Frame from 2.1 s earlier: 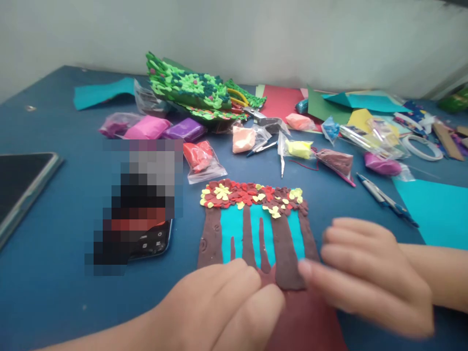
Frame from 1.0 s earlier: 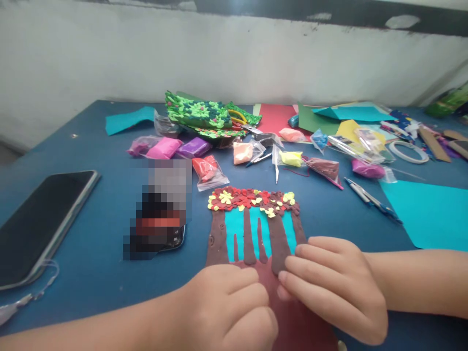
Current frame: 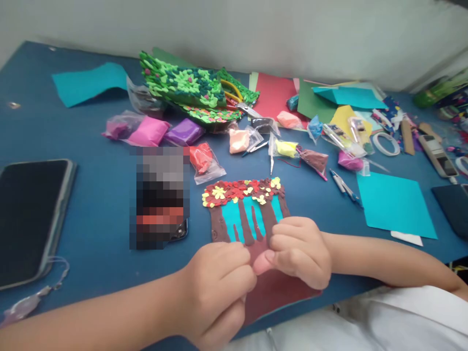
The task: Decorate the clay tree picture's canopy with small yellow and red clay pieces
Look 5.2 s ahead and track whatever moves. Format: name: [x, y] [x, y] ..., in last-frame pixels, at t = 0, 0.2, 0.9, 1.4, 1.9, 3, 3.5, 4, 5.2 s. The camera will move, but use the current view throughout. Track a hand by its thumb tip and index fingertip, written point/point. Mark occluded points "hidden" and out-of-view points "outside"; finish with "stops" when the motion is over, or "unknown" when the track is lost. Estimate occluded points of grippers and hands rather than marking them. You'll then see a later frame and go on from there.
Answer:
small yellow clay petal: hidden hidden [253, 217] [266, 233] hidden [275, 248] [276, 257] [268, 274] [260, 258]
left hand: [238, 289]/[243, 307] [235, 283]/[239, 301] [240, 254]/[247, 263] [243, 260]/[246, 270] [244, 267]/[250, 275] [249, 287]/[235, 300] [260, 313]/[236, 303] [249, 287]/[263, 273] [249, 267]/[255, 258]
right hand: [265, 260]/[279, 265] [262, 252]/[286, 266] [278, 239]/[254, 222] [262, 239]/[262, 240] [267, 266]/[271, 262] [269, 247]/[285, 256] [266, 255]/[281, 254] [273, 270]/[288, 273] [275, 261]/[264, 259]

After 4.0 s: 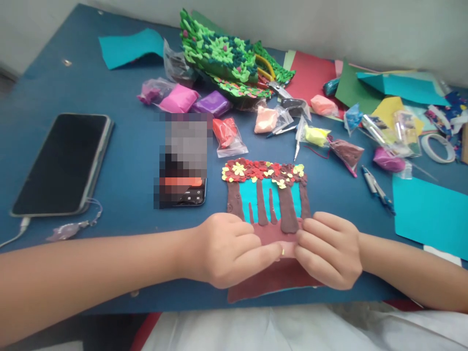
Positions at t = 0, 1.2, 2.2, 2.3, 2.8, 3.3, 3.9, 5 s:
small yellow clay petal: [282, 252] [277, 235] [278, 190] [276, 188] [274, 184] [274, 183] [276, 184] [279, 182]
left hand: [264, 257]/[277, 249] [266, 239]/[273, 232] [257, 246]/[251, 253] [257, 248]/[251, 253] [258, 247]/[246, 255] [257, 247]/[251, 253] [256, 246]/[250, 253] [253, 246]/[245, 256]
right hand: [288, 249]/[303, 256] [293, 241]/[280, 236] [281, 191]/[277, 189] [280, 187]/[276, 187] [273, 187]/[272, 184] [278, 193]/[269, 188] [273, 190]/[272, 187] [274, 189]/[275, 188]

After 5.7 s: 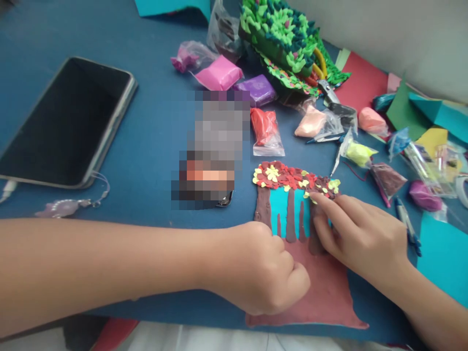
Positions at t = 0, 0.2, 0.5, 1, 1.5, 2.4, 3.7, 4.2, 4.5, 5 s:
small yellow clay petal: hidden hidden hidden hidden hidden hidden hidden [346, 288] [348, 278] [350, 256]
left hand: [284, 271]/[273, 280] [284, 273]/[274, 280] [289, 273]/[274, 278] [311, 296]/[318, 301] [312, 310]/[299, 313] [317, 294]/[285, 298] [324, 290]/[314, 281] [321, 273]/[320, 266] [321, 271]/[332, 269] [302, 261]/[310, 269]
right hand: [316, 209]/[312, 198] [314, 210]/[311, 198] [330, 212]/[319, 201] [329, 285]/[327, 294] [333, 333]/[309, 308] [376, 304]/[342, 281] [324, 278]/[332, 279] [340, 283]/[331, 274] [350, 281]/[331, 271] [345, 253]/[341, 249]

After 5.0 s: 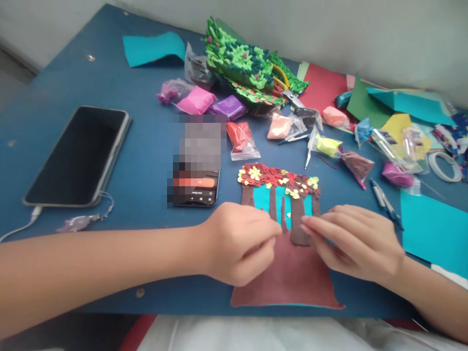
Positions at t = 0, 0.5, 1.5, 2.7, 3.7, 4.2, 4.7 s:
small yellow clay petal: [302, 225] [288, 216] [291, 195] stops
left hand: [268, 236]/[279, 245] [272, 260]/[261, 264] [270, 260]/[258, 266] [268, 259]/[257, 266] [279, 268]/[315, 255] [277, 259]/[290, 261] [305, 300]/[332, 264]
right hand: [309, 229]/[304, 225] [298, 220]/[297, 225] [293, 203]/[294, 202] [297, 205]/[295, 198] [300, 268]/[291, 258] [306, 211]/[294, 198] [329, 313]/[298, 282]

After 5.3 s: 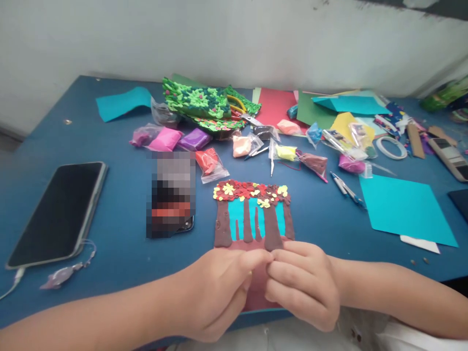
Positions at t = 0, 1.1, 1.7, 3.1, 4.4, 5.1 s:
small yellow clay petal: hidden hidden [269, 268] [253, 242] [257, 248] [258, 253]
left hand: [249, 282]/[277, 265] [251, 258]/[260, 244] [255, 266]/[262, 261] [246, 244]/[256, 244] [238, 240]/[253, 247] [258, 250]/[260, 255]
right hand: [278, 297]/[267, 293] [276, 248]/[294, 264] [271, 265]/[280, 273] [270, 247]/[258, 243] [272, 249]/[261, 245] [275, 260]/[261, 252]

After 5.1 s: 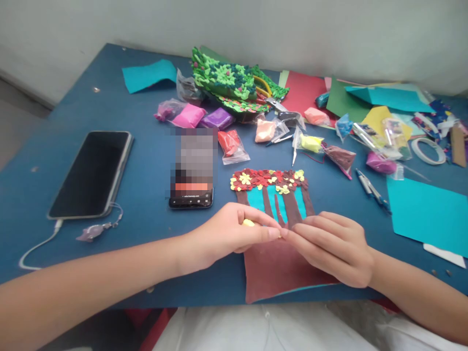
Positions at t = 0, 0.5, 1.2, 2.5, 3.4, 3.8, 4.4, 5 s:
yellow clay lump: [249, 223] [238, 206] [246, 220] hidden hidden hidden [261, 244] hidden
small yellow clay petal: [282, 235] [264, 253] hidden [290, 194] [276, 188] [276, 189] [289, 194] [289, 194]
left hand: [285, 231]/[283, 238] [264, 212]/[272, 220] [263, 223]/[269, 231] [256, 219]/[260, 224] [253, 221]/[254, 224] [253, 220]/[256, 223] [267, 251]/[290, 215] [259, 238]/[262, 244]
right hand: [297, 245]/[284, 235] [292, 232]/[286, 226] [278, 258]/[265, 257] [294, 195]/[290, 198] [277, 192]/[271, 186] [277, 191]/[272, 187] [286, 252]/[271, 243] [305, 217]/[296, 217]

